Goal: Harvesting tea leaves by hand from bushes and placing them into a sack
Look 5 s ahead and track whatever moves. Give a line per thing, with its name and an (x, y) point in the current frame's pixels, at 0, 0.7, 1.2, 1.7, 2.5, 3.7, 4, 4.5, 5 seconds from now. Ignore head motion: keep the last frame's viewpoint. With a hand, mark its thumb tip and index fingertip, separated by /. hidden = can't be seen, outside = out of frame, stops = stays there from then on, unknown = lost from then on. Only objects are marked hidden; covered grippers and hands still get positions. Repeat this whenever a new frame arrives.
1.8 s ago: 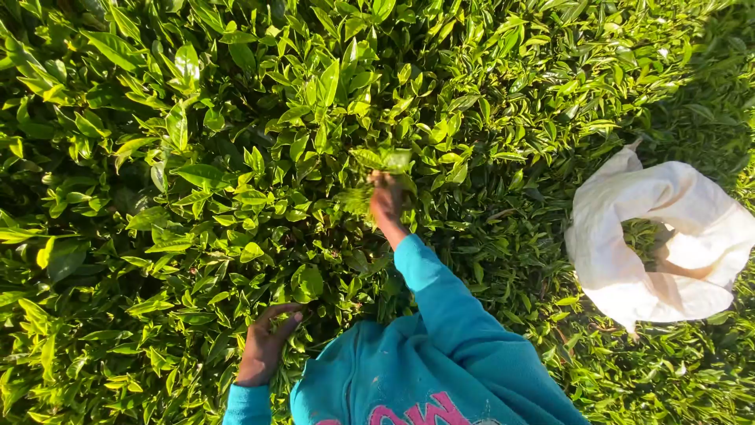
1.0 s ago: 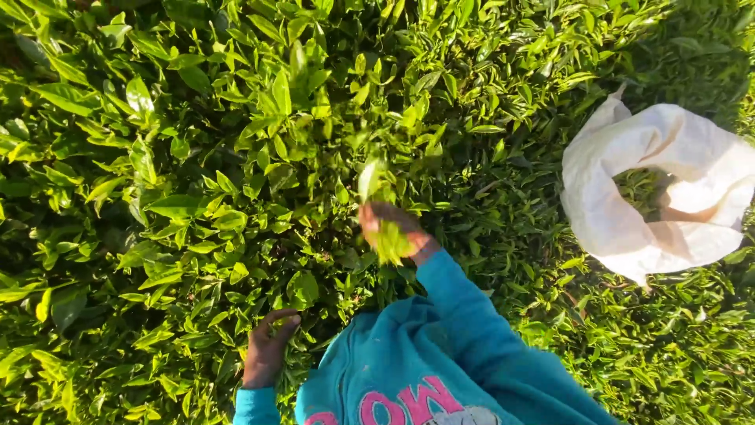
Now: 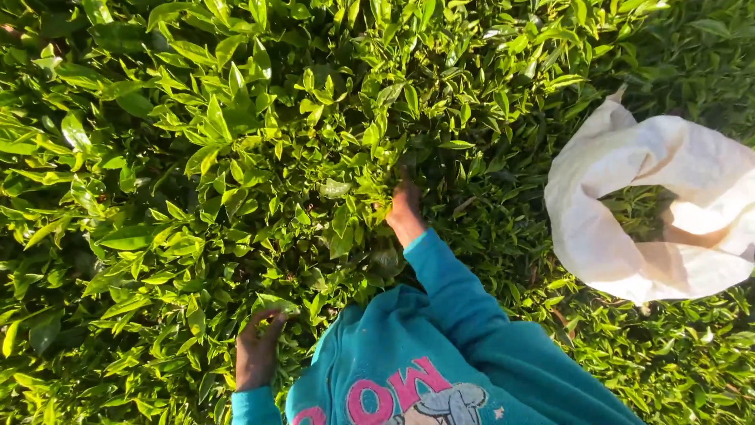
bunch of plucked tea leaves: (375, 198) (357, 179) (338, 196) (347, 222) (360, 190) (312, 122) (320, 174) (322, 162) (304, 202)
left hand: (285, 317)/(283, 309) (291, 318)/(287, 312) (297, 327)/(292, 318) (295, 330)/(292, 324) (300, 330)/(296, 326) (300, 338)/(295, 334) (303, 341)/(299, 340) (300, 347)/(302, 346) (302, 349)/(297, 346)
right hand: (402, 169)/(395, 174) (374, 192)/(365, 189) (355, 175)/(346, 177) (363, 191)/(356, 183) (383, 163)/(375, 176) (347, 113)/(348, 133) (344, 140)/(333, 142) (345, 134)/(333, 147) (306, 157)/(303, 169)

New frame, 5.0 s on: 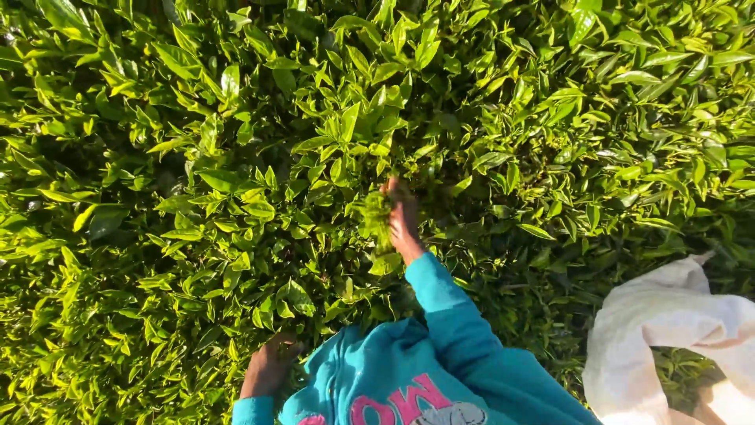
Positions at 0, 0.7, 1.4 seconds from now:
bunch of plucked tea leaves: (373, 216) (352, 162) (348, 168)
left hand: (302, 345)/(297, 339) (295, 356)/(291, 353) (292, 359)/(287, 363)
right hand: (395, 179)/(386, 188) (385, 158)/(380, 160) (379, 141)/(374, 158)

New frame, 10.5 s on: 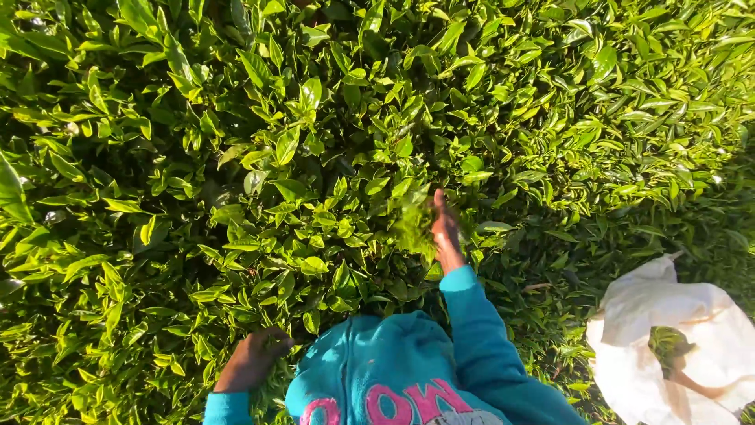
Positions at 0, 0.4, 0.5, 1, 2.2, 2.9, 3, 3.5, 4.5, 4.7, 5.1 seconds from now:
bunch of plucked tea leaves: (414, 224) (373, 211) (373, 224) (388, 218) (392, 206) (355, 235) (346, 231) (327, 222) (339, 228) (424, 231) (362, 238)
bunch of plucked tea leaves: hidden hidden hidden hidden hidden hidden hidden hidden (303, 373) (280, 351) (320, 257)
left hand: (294, 341)/(293, 344) (312, 322)/(310, 319) (309, 326)/(308, 325) (321, 323)/(318, 325) (315, 329)/(313, 330) (318, 335)/(315, 337) (317, 337)/(314, 338) (310, 341)/(308, 342) (300, 335)/(299, 331) (275, 308)/(272, 303) (333, 228)/(318, 236)
right hand: (441, 191)/(434, 195) (386, 198)/(379, 200) (385, 203)/(378, 207) (403, 193)/(398, 201) (399, 177)/(406, 166) (358, 202)/(357, 206) (345, 202)/(350, 209) (330, 195)/(336, 207) (339, 208)/(336, 203) (366, 210)/(361, 189) (350, 214)/(351, 219)

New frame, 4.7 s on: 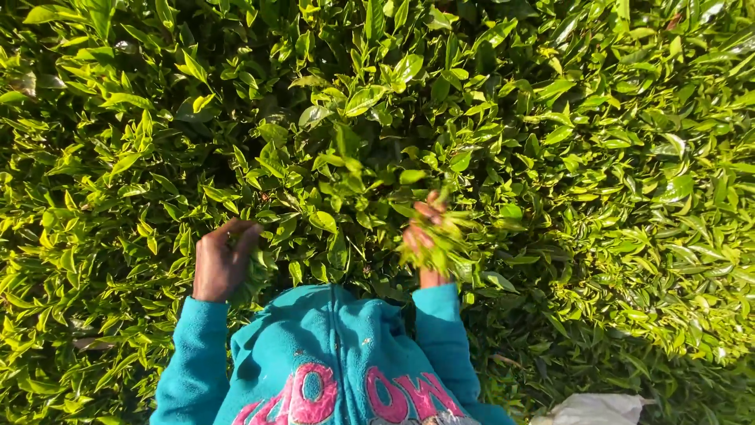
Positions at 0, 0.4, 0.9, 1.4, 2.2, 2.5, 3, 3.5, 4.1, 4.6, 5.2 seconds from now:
bunch of plucked tea leaves: (439, 242) (375, 220) (351, 213) (371, 252) (383, 262) (393, 262) (389, 264) (390, 259) (386, 265) (393, 273) (380, 266)
bunch of plucked tea leaves: (252, 274) (329, 217) (332, 206) (340, 197) (324, 246) (263, 161) (316, 168) (324, 137) (332, 155) (130, 203) (281, 186)
left hand: (270, 233)/(270, 228) (355, 197)/(337, 197) (324, 173)/(331, 183) (342, 161)/(344, 169) (348, 209)/(350, 219) (293, 144)/(292, 142) (311, 133)/(316, 143) (350, 107)/(339, 116) (343, 137)/(333, 133) (206, 142)/(209, 130) (274, 173)/(275, 164)
right hand: (397, 194)/(403, 172) (377, 193)/(374, 199) (362, 192)/(358, 195) (392, 219)/(384, 229) (405, 232)/(398, 242) (415, 238)/(409, 246) (412, 238)/(405, 249) (415, 238)/(407, 244) (410, 241)/(403, 250) (415, 246)/(409, 251) (401, 239)/(395, 246)

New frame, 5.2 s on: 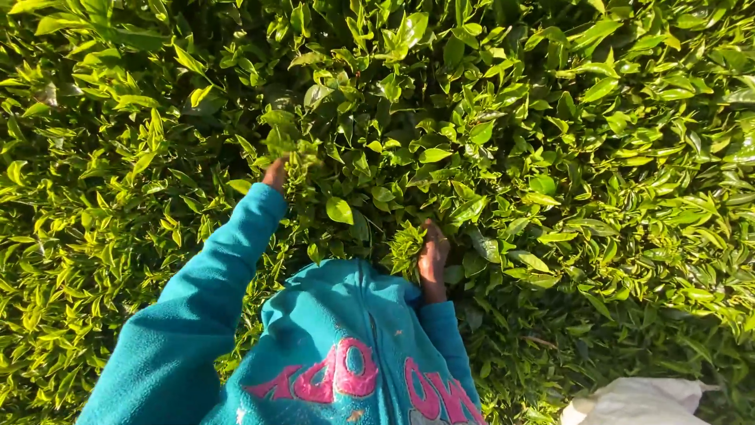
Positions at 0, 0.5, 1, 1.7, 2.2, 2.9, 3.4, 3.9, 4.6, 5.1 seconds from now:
bunch of plucked tea leaves: (406, 248) (402, 243) (361, 237) (420, 216) (325, 179) (345, 188) (379, 246) (370, 248) (315, 218) (285, 222)
bunch of plucked tea leaves: (302, 171) (291, 171) (295, 192) (260, 174) (275, 180) (246, 192) (215, 95) (238, 133) (191, 218) (237, 293)
left hand: (294, 159)/(295, 149) (302, 160)/(294, 153) (293, 163)/(288, 163) (254, 152)/(258, 149) (273, 151)/(267, 160) (229, 153)/(236, 153) (182, 53)/(225, 73) (232, 105)/(242, 108) (156, 197)/(166, 188) (210, 259)/(223, 249)
right hand: (427, 219)/(421, 227) (424, 216)/(417, 225) (362, 208)/(360, 211) (396, 201)/(369, 177) (329, 146)/(329, 153) (351, 150)/(351, 149) (380, 197)/(369, 217) (370, 204)/(363, 220) (313, 192)/(326, 204) (271, 203)/(268, 184)

